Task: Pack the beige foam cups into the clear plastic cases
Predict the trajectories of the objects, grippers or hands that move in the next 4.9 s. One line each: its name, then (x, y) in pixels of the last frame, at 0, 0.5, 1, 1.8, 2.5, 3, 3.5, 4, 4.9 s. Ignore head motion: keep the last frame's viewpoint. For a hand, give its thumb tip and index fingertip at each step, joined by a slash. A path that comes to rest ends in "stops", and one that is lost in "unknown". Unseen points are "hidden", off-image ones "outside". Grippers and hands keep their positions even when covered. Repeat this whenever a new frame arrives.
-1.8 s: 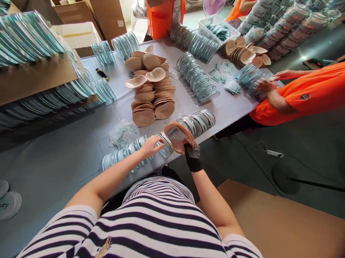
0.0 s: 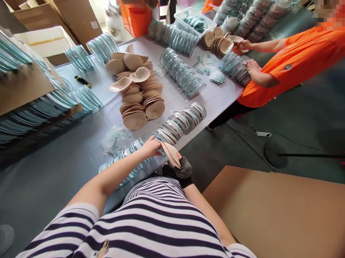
beige foam cup pair: (171, 154) (172, 156) (164, 150) (163, 148) (163, 147) (165, 147) (162, 148) (162, 147) hidden
left hand: (160, 155)/(160, 149) (160, 153)/(163, 141) (162, 154)/(159, 135) (161, 154)/(160, 136) (164, 152)/(163, 146) (163, 151)/(162, 148) (163, 154)/(162, 146) (163, 154)/(160, 149) (117, 170)/(102, 171)
right hand: (174, 161)/(176, 153) (175, 162)/(177, 153) (166, 154)/(168, 148) (167, 152)/(166, 151) (165, 152)/(164, 150) (167, 151)/(167, 151) (163, 156)/(164, 155) (163, 151)/(163, 151) (156, 117)/(154, 115)

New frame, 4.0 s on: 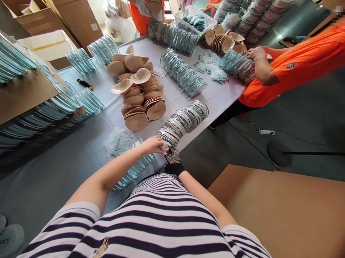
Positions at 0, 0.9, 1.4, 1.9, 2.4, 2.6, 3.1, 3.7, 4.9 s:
beige foam cup pair: (147, 117) (147, 117) (147, 117) (147, 117) (147, 117) (147, 117) (149, 117) (144, 125) (148, 173)
row of clear plastic cases: (133, 164) (130, 160) (96, 160) (97, 168) (97, 173) (111, 164) (129, 155) (105, 161) (105, 161)
left hand: (165, 155)/(162, 150) (120, 171)/(105, 172) (139, 154)/(128, 142) unknown
right hand: (165, 152)/(164, 151) (157, 118)/(155, 116) (108, 121)/(118, 139) (104, 125)/(104, 143) (122, 136)/(122, 137) (155, 128)/(152, 126) (160, 108)/(158, 108) (131, 111)/(133, 114) (142, 162)/(144, 162)

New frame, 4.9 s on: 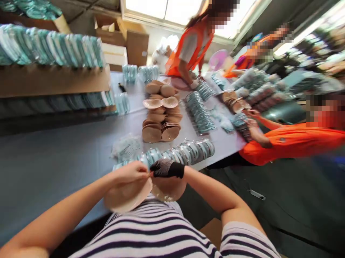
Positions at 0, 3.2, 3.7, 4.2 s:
beige foam cup pair: (150, 188) hidden (145, 179) (149, 175)

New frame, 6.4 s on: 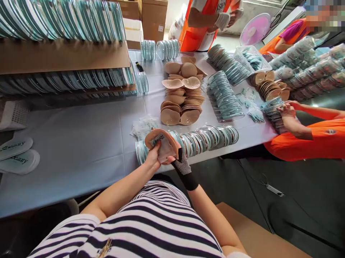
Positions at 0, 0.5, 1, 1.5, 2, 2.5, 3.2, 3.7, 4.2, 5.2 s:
beige foam cup pair: (162, 145) (170, 159) (175, 159) (178, 160) (178, 159) (177, 159) (176, 153) (177, 154) stops
clear plastic case: hidden (180, 144) (177, 143) (178, 143) (177, 145) (176, 146) (177, 149) (177, 151) stops
small plastic packet: (164, 148) (164, 161) hidden hidden hidden hidden hidden hidden hidden hidden
left hand: (161, 142)/(164, 143) (166, 157)/(165, 149) (174, 145)/(175, 143) (173, 148)/(175, 146) (172, 152)/(179, 141) (173, 152)/(176, 150) (173, 155)/(181, 141) (173, 157)/(180, 144) (174, 157)/(177, 149) (176, 158)/(177, 155)

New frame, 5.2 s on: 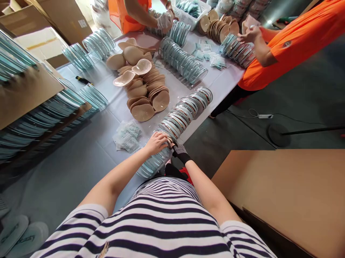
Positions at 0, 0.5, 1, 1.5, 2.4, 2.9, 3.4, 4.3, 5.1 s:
beige foam cup pair: (153, 108) (153, 108) (153, 108) (153, 108) (156, 110) (150, 111) (161, 157) (160, 166) (164, 179)
left hand: (167, 145)/(167, 142) (168, 145)/(168, 144) (169, 146)/(166, 143) (168, 142)/(169, 135) (134, 142)/(136, 140) (135, 131)/(134, 123) (152, 149)/(154, 152) (156, 162)/(160, 164) (159, 172)/(158, 174)
right hand: (170, 144)/(168, 147) (169, 144)/(169, 146) (169, 144)/(168, 146) (172, 139)/(172, 136) (156, 104)/(156, 106) (150, 107)/(150, 109) (161, 141)/(158, 142) (163, 144)/(163, 144) (159, 171)/(166, 171)

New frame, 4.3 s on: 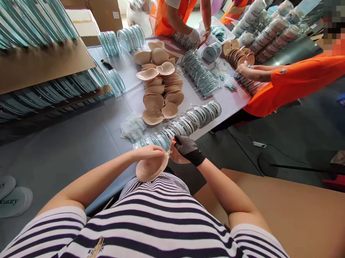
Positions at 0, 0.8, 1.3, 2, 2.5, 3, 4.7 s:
beige foam cup pair: (165, 161) (166, 173) (167, 169) (166, 166) (153, 177) (159, 162) hidden
left hand: (164, 155)/(166, 158) (164, 165)/(162, 167) (159, 164)/(163, 161) (159, 167)/(161, 165) unknown
right hand: (173, 141)/(172, 141) (164, 164)/(170, 166) (169, 157)/(167, 159) (173, 156)/(172, 157) (146, 167)/(139, 158) (162, 145)/(158, 144) (148, 141)/(145, 143)

